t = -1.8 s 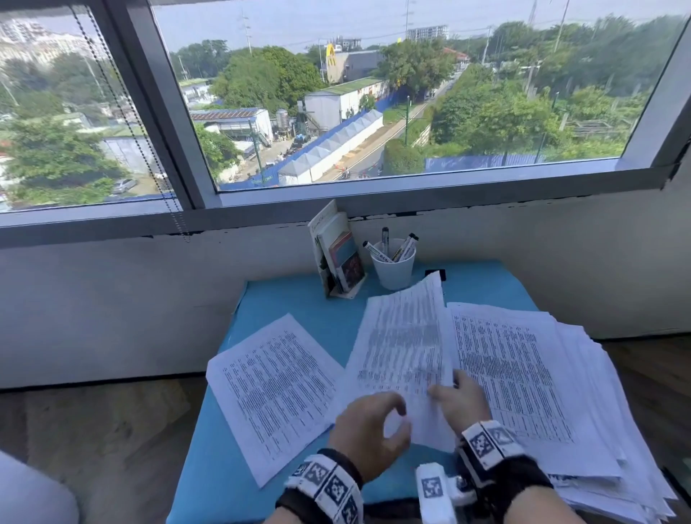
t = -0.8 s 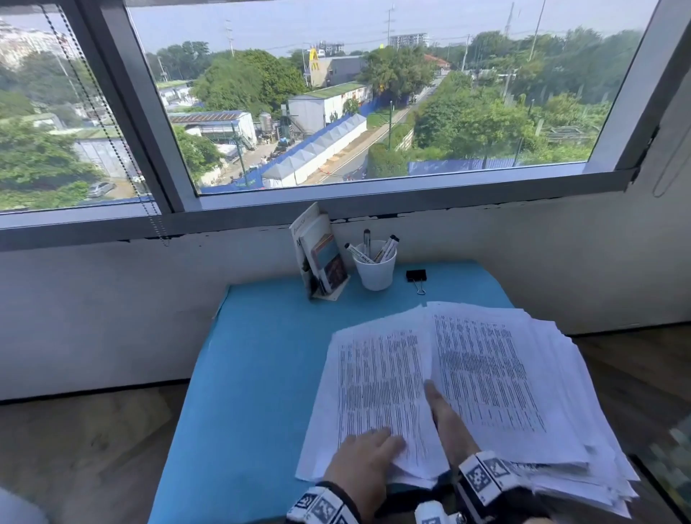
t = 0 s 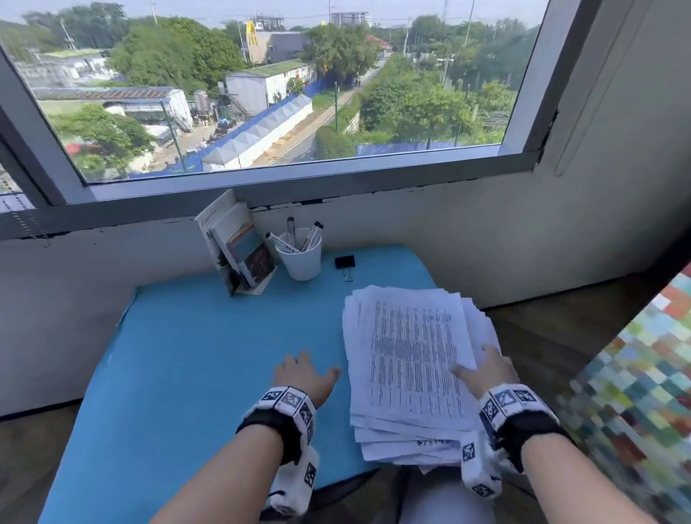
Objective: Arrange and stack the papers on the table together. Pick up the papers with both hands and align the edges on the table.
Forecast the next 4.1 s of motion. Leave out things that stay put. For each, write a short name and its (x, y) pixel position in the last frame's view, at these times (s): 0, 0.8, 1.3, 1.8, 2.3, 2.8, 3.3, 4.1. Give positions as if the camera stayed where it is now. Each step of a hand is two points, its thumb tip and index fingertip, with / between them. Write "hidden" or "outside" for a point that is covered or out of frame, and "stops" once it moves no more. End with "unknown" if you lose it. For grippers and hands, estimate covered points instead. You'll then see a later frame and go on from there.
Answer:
thick stack of printed papers: (412, 367) (439, 362) (438, 346) (246, 295) (223, 365) (222, 346) (225, 352) (234, 344)
left hand: (334, 366)/(304, 350) (397, 356)/(359, 358) (407, 351)/(395, 332) (235, 317)/(222, 303) (224, 342)/(200, 304) (231, 316)/(207, 290) (229, 307)/(201, 277) (226, 304)/(205, 288)
right hand: (453, 367)/(482, 350) (472, 378)/(493, 372) (463, 361)/(501, 356) (331, 301)/(347, 282) (349, 333)/(359, 286) (329, 316)/(339, 290) (331, 314)/(338, 287) (336, 305)/(345, 286)

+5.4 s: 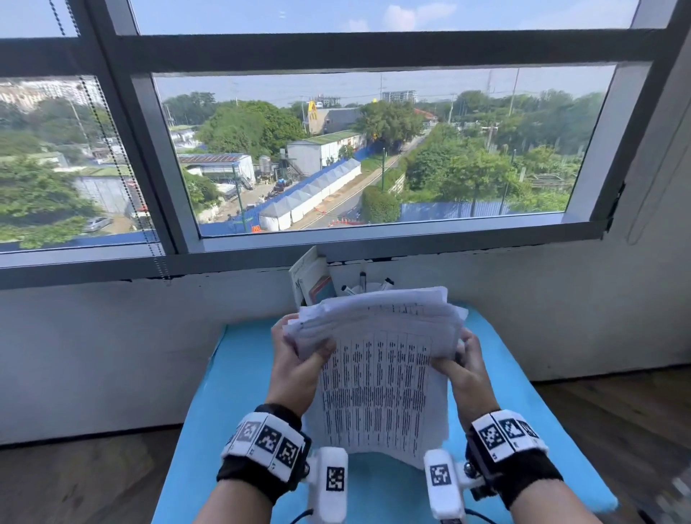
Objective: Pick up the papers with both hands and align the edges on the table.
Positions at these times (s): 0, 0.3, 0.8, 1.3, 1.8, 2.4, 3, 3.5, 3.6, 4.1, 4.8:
thick stack of printed papers: (378, 378) (374, 372) (384, 386) (387, 389) (385, 379) (385, 393) (393, 389) (369, 321) (372, 314) (381, 383) (380, 417)
left hand: (329, 341)/(307, 323) (327, 338)/(306, 324) (347, 369)/(336, 337) (338, 349)/(310, 320) (338, 347)/(327, 330) (345, 355)/(327, 336) (348, 349)/(328, 327) (323, 301)/(302, 283) (307, 305)/(297, 289) (311, 393)/(301, 359) (333, 420)/(312, 379)
right hand: (429, 361)/(436, 336) (431, 357)/(433, 338) (422, 371)/(429, 347) (432, 365)/(442, 339) (428, 364)/(432, 343) (429, 360)/(439, 339) (441, 357)/(451, 335) (443, 372)/(464, 333) (434, 369)/(448, 338) (451, 390)/(443, 365) (453, 410)/(441, 371)

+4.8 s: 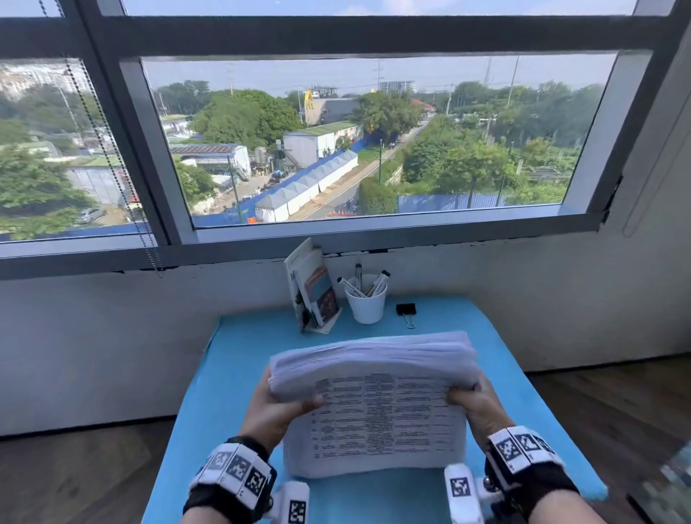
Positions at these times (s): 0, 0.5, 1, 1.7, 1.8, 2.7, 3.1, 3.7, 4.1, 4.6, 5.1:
thick stack of printed papers: (376, 408) (378, 408) (383, 389) (383, 387) (383, 400) (383, 414) (382, 393) (394, 391) (395, 376) (388, 383) (388, 375)
left hand: (328, 412)/(307, 371) (311, 401)/(283, 360) (332, 398)/(311, 357) (322, 378)/(299, 354) (314, 385)/(291, 352) (321, 393)/(309, 373) (324, 377)/(304, 361) (346, 349)/(336, 348) (344, 342)/(306, 307) (360, 358)/(328, 323) (357, 349)/(339, 316)
right hand: (448, 402)/(436, 363) (460, 395)/(448, 358) (455, 377)/(447, 348) (455, 373)/(450, 351) (462, 378)/(454, 350) (441, 393)/(448, 375) (448, 385)/(445, 358) (433, 350)/(461, 287) (425, 342)/(439, 337) (430, 369)/(438, 345) (438, 360)/(435, 330)

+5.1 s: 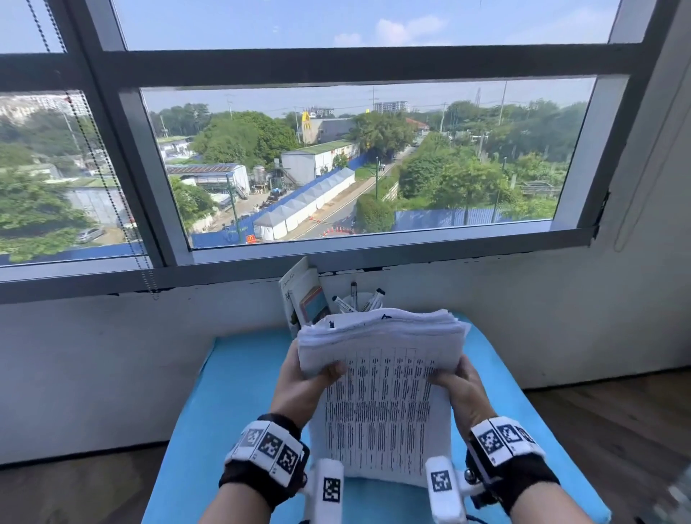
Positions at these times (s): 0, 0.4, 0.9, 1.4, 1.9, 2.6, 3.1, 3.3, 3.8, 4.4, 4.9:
thick stack of printed papers: (381, 398) (382, 391) (387, 393) (389, 405) (365, 360) (387, 394) (382, 425) (378, 417) (375, 425) stops
left hand: (349, 371)/(331, 338) (347, 372)/(319, 339) (355, 377)/(337, 343) (353, 380)/(329, 348) (318, 348)/(309, 327) (316, 418)/(300, 366) (326, 441)/(316, 427) (317, 418)/(297, 399) (324, 446)/(305, 411) (330, 414)/(304, 387) (326, 444)/(306, 403)
right hand: (431, 381)/(427, 350) (435, 370)/(435, 337) (433, 371)/(428, 349) (430, 380)/(436, 350) (439, 407)/(450, 371) (449, 408)/(442, 381) (432, 419)/(446, 399) (436, 411)/(444, 387) (430, 424)/(441, 392) (428, 420)/(432, 392) (444, 414)/(445, 379)

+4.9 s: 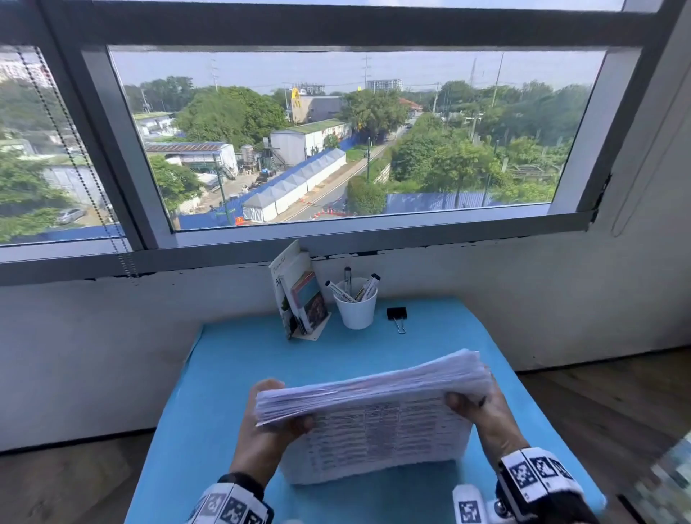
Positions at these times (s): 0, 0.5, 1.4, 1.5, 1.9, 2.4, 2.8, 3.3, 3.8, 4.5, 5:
thick stack of printed papers: (375, 418) (380, 422) (384, 417) (384, 420) (393, 413) (385, 412) (385, 395) (388, 397) (402, 380) (388, 398) (391, 402)
left hand: (321, 441)/(299, 396) (329, 414)/(310, 390) (336, 421)/(313, 392) (335, 436)/(316, 402) (337, 436)/(317, 398) (331, 412)/(316, 390) (327, 399)/(317, 381) (325, 374)/(315, 367) (290, 374)/(295, 375) (280, 403)/(296, 409) (316, 416)/(306, 403)
right hand: (447, 408)/(446, 370) (447, 411)/(446, 378) (438, 419)/(444, 385) (447, 420)/(448, 388) (458, 426)/(455, 394) (436, 414)/(448, 386) (439, 386)/(445, 372) (451, 382)/(456, 367) (468, 376)/(470, 356) (456, 396)/(452, 370) (454, 383)/(507, 335)

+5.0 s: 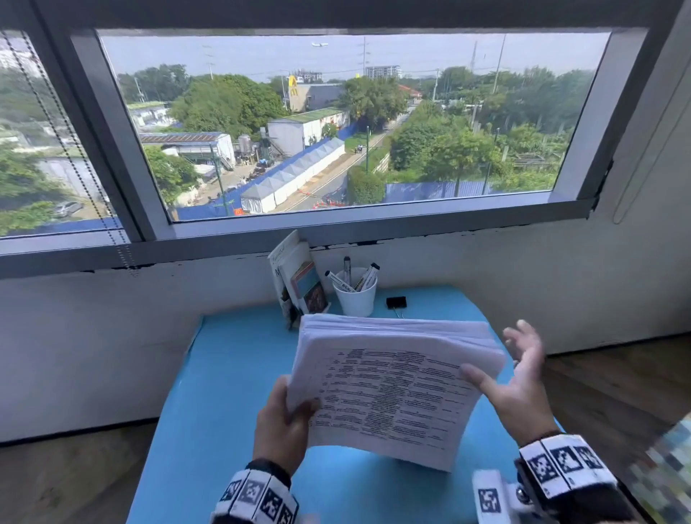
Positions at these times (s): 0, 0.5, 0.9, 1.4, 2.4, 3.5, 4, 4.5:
thick stack of printed papers: (391, 389) (389, 381) (381, 393) (382, 389) (378, 395) (378, 386) (377, 384) (372, 386)
left hand: (316, 404)/(307, 390) (343, 321)/(315, 278) (347, 361)/(295, 312) (352, 354)/(309, 304) (338, 360)/(319, 343) (330, 367)/(321, 361) (327, 355)/(308, 334) (329, 355)/(312, 338)
right hand: (453, 369)/(506, 322) (429, 360)/(429, 322) (414, 390)/(419, 345) (422, 371)/(418, 342) (423, 382)/(416, 350) (425, 384)/(423, 345) (421, 360)/(423, 324) (431, 356)/(415, 328)

